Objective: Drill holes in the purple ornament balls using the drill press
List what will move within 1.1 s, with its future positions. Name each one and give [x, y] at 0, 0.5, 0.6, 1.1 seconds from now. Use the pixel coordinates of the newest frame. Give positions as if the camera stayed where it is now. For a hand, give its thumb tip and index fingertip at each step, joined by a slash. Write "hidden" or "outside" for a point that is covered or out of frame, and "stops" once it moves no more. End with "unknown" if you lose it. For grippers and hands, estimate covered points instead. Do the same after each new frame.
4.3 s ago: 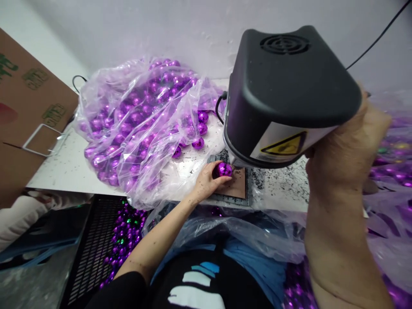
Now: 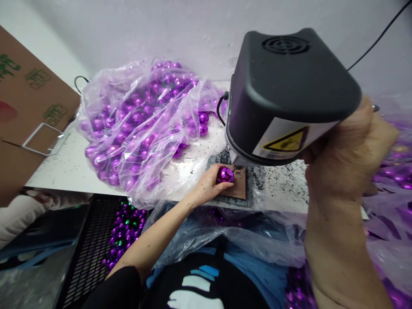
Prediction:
drill press lever with red grip: [368, 112] [367, 117] [365, 140] [298, 184]
right hand: [362, 90]/[314, 126] [356, 100]/[314, 134] [345, 120]/[307, 143] [295, 181]/[283, 173]

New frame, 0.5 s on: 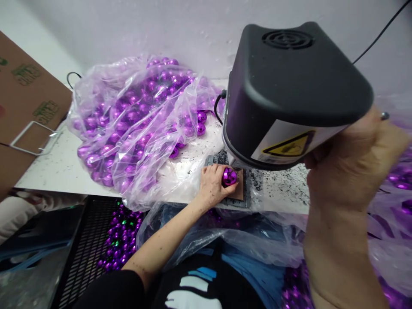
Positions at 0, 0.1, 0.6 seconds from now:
drill press lever with red grip: [373, 120] [371, 144] [297, 188]
right hand: [362, 102]/[315, 136] [350, 122]/[308, 145] [295, 185]/[282, 177]

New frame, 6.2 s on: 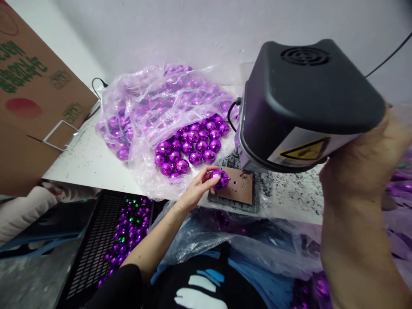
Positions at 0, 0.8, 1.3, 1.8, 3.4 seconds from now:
purple ornament ball: [220, 179] [239, 180] [239, 181] [239, 181] hidden
drill press lever with red grip: hidden hidden [327, 191] [315, 204] hidden
left hand: [220, 177]/[221, 169] [245, 187]/[241, 172] [246, 187]/[243, 176] [244, 187]/[242, 178] [212, 165]/[213, 159]

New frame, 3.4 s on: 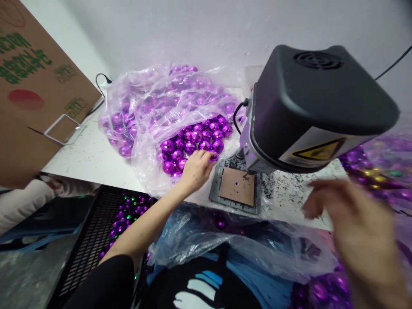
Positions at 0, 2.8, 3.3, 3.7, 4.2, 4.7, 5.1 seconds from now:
purple ornament ball: [212, 156] [236, 179] [241, 181] stops
drill press lever with red grip: hidden [356, 128] hidden hidden hidden [307, 196] [303, 197]
left hand: [215, 164]/[216, 159] [243, 187]/[239, 169] [250, 188]/[243, 175] [247, 186]/[243, 175] stops

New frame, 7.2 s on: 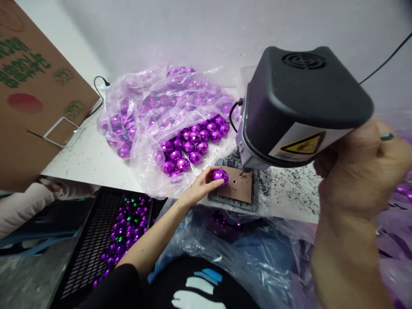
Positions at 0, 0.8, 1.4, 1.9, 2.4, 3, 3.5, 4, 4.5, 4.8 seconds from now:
purple ornament ball: [220, 178] [236, 177] [229, 172] [238, 179] [239, 179] [239, 179] [239, 178] [233, 190] hidden hidden
drill press lever with red grip: [373, 139] [376, 140] [378, 141] [347, 170] [324, 191] [303, 194] [296, 190] [373, 145] stops
left hand: [225, 179]/[223, 171] [245, 183]/[239, 171] [233, 172]/[232, 164] [244, 185]/[239, 171] [245, 186]/[242, 169] [244, 186]/[240, 173] [244, 186]/[242, 173] [239, 200]/[237, 180] [210, 149]/[206, 145] [214, 153]/[209, 140]

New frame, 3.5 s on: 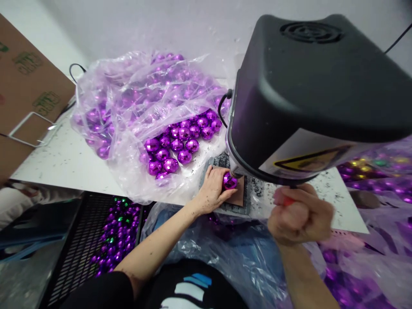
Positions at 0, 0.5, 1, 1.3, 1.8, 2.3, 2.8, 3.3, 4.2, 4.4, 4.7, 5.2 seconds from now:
purple ornament ball: [230, 180] [222, 195] hidden hidden hidden hidden hidden hidden hidden hidden hidden hidden
purple ornament ball: hidden hidden hidden [196, 146] [212, 178] [225, 179] [228, 181] [221, 175] [229, 182] stops
drill press lever with red grip: [289, 201] [391, 156] [392, 154] [393, 152] [394, 150] [401, 145] [399, 113] [401, 123] [405, 143] [326, 190] [304, 201] [301, 203]
left hand: [235, 189]/[232, 175] [228, 206]/[227, 184] [199, 149]/[195, 143] [202, 153]/[198, 139] [217, 183]/[217, 168] [233, 190]/[225, 171] [235, 191]/[230, 172] [225, 178]/[223, 169] [235, 190]/[230, 174] stops
right hand: [290, 198]/[280, 189] [367, 126]/[330, 157] [370, 124]/[331, 157] [373, 124]/[327, 155] [362, 119]/[327, 148] [374, 114]/[326, 146] [381, 86]/[329, 130] [391, 79]/[339, 130] [372, 115]/[335, 151] [331, 177]/[306, 177] [298, 197]/[291, 187] [301, 196]/[291, 187]

